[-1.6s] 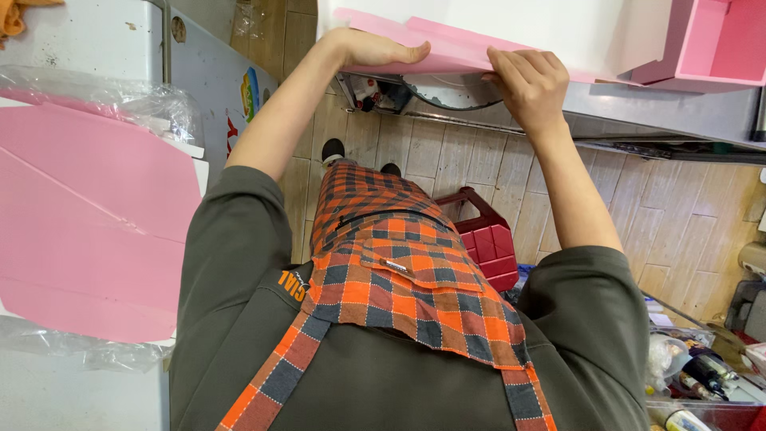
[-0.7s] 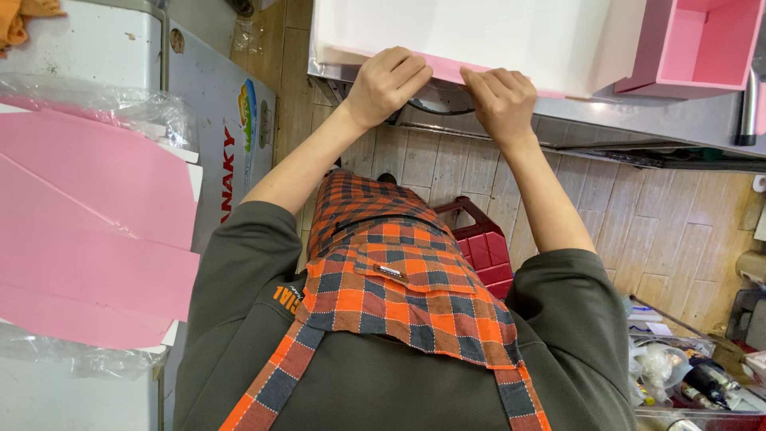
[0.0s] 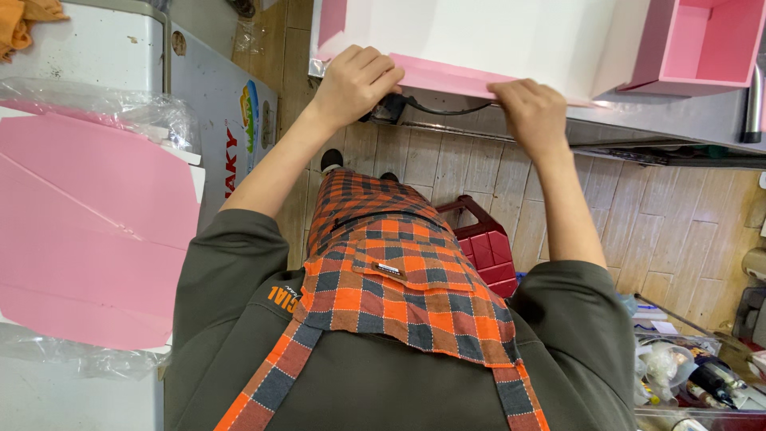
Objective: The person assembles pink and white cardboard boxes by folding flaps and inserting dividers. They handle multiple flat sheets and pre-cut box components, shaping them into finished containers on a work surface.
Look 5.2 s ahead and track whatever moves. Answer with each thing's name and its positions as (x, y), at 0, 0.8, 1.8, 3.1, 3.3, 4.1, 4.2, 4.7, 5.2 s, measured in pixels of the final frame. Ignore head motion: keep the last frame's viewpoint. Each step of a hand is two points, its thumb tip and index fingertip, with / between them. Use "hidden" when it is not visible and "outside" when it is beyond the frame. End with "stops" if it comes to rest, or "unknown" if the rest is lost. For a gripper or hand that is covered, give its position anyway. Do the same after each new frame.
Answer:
pink and white folding cardboard box: (473, 30) (437, 41) (424, 6) outside outside (453, 4) (452, 6) (460, 13) (465, 23)
left hand: (397, 90)/(393, 75) (359, 71)/(363, 47) (353, 99)/(342, 65) (404, 42)/outside (423, 36)/outside (448, 60)/(447, 11) (442, 50)/(446, 11) (434, 36)/outside (431, 45)/(427, 36)
right hand: (493, 88)/(491, 87) (496, 70)/(514, 33) (525, 82)/(553, 27) (501, 73)/(529, 41) (482, 50)/(503, 11) (444, 68)/(478, 17) (447, 67)/(479, 20) (454, 56)/(482, 6) (463, 57)/(467, 47)

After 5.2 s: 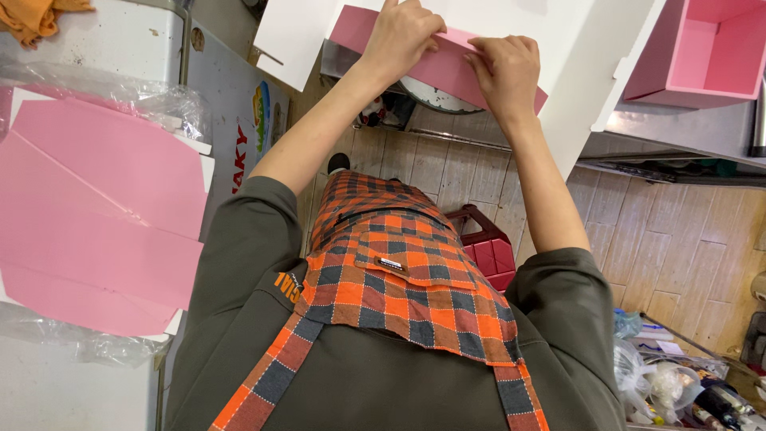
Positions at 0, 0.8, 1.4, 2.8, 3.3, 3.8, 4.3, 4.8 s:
pink and white folding cardboard box: (473, 22) (461, 48) (455, 65) (458, 64) (502, 84) (488, 64) (483, 62) (485, 52)
left hand: (439, 43)/(436, 34) (416, 124)/(410, 98) (424, 102)/(426, 77) (436, 132)/(434, 84) (409, 72)/(406, 46) (407, 52)/(409, 2) (388, 174)/(440, 103) (382, 132)/(409, 103)
right hand: (470, 54)/(474, 45) (443, 137)/(449, 109) (453, 115)/(465, 86) (459, 117)/(453, 99) (410, 93)/(412, 69) (405, 53)/(402, 3) (490, 55)/(461, 49) (510, 180)/(501, 129)

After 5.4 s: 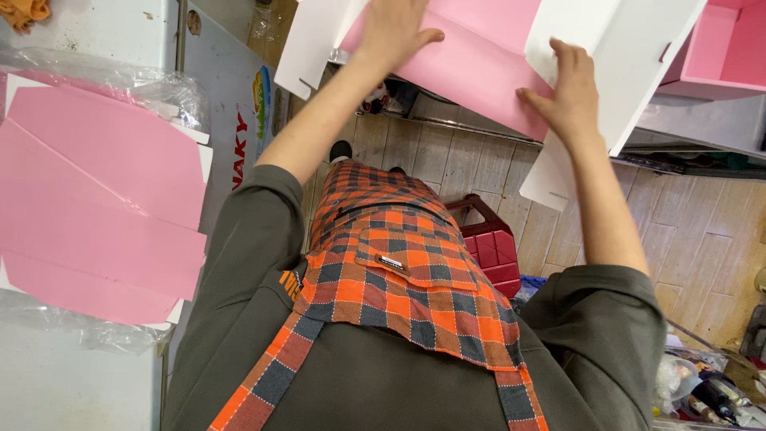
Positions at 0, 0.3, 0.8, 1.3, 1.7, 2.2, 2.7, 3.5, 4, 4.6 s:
pink and white folding cardboard box: (503, 36) (490, 21) (486, 20) (489, 24) (491, 35) (479, 49) (473, 61) (472, 62) (474, 51) (479, 36)
right hand: (522, 93)/(554, 45) (463, 77)/(500, 27) (465, 71)/(496, 25) (491, 64)/(504, 38) (494, 68)/(508, 72) (450, 155)/(460, 121) (467, 121)/(478, 88) (470, 102)/(468, 100) (471, 123)/(467, 102) (497, 142)/(494, 120)

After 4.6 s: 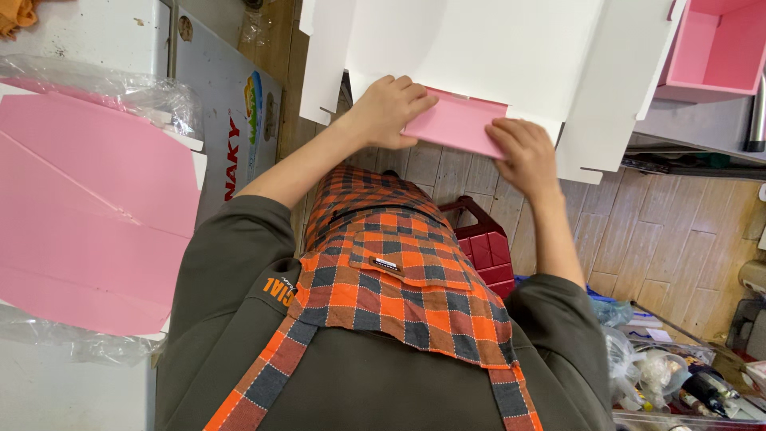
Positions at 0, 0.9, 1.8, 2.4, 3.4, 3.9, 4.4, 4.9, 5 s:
pink and white folding cardboard box: (473, 42) (490, 32) (480, 48) (516, 49) (477, 52) (485, 46) (442, 52) stops
left hand: (414, 135)/(427, 98) (421, 86)/(409, 53) (371, 33)/(358, 16) (404, 65)/(388, 28) (456, 190)/(462, 175) (470, 110)/(488, 101) (499, 105)/(498, 97) (488, 141)/(506, 104) (484, 149)/(510, 106)
right hand: (491, 146)/(489, 124) (492, 108)/(500, 89) (417, 70)/(417, 55) (420, 66)/(428, 55) (495, 157)/(500, 143) (549, 101)/(554, 81) (501, 104)/(513, 88) (512, 132)/(522, 116) (520, 133)/(525, 118)

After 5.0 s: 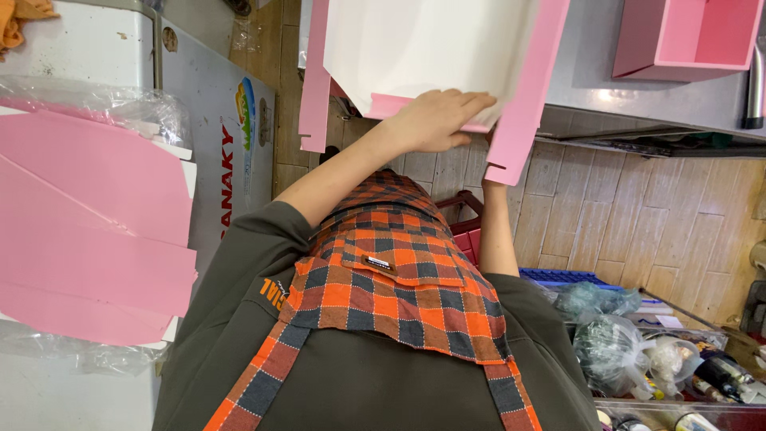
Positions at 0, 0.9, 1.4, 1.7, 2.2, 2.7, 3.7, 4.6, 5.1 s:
pink and white folding cardboard box: (425, 48) (422, 53) (410, 59) (399, 47) (412, 37) (427, 33) (420, 28) (421, 23) (440, 30)
left hand: (466, 143)/(490, 99) (414, 164)/(413, 132) (381, 187)/(382, 146) (334, 129)/(243, 68) (320, 76)/(321, 74) (380, 153)/(402, 101) (339, 41)/(321, 22) (348, 36)/(329, 18) (413, 50)/(406, 52)
right hand: (506, 125)/(511, 110) (512, 132)/(530, 100) (525, 155)/(520, 97) (496, 117)/(535, 69) (479, 109)/(495, 55) (438, 165)/(443, 116) (476, 62)/(498, 31) (499, 40)/(516, 31) (465, 37)/(480, 46)

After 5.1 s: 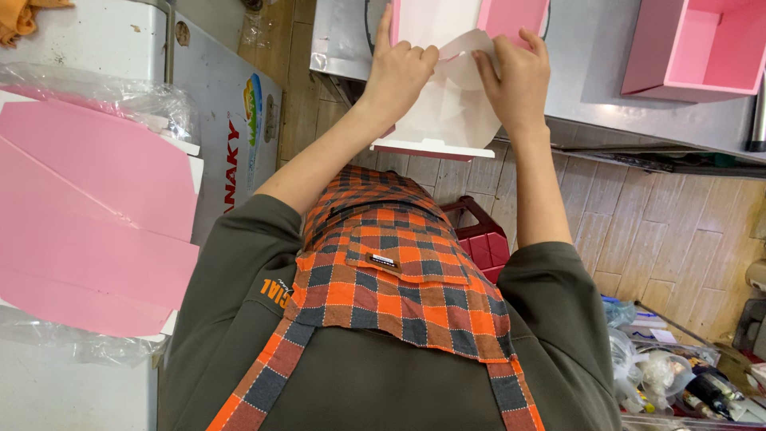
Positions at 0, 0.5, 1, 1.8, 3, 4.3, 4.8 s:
pink and white folding cardboard box: (455, 42) (449, 48) (448, 47) (445, 52) (454, 65) (468, 37) (444, 35)
left hand: (426, 59)/(420, 61) (425, 65)/(416, 65) (425, 63)/(420, 65) (403, 76)/(398, 58) (393, 83)/(379, 50) (475, 102)/(472, 75) (455, 28)/(476, 11)
right hand: (479, 51)/(495, 60) (471, 55)/(491, 62) (466, 60)/(483, 59) (430, 79)/(441, 70) (478, 112)/(517, 63) (496, 70)/(547, 49) (549, 15)/outside

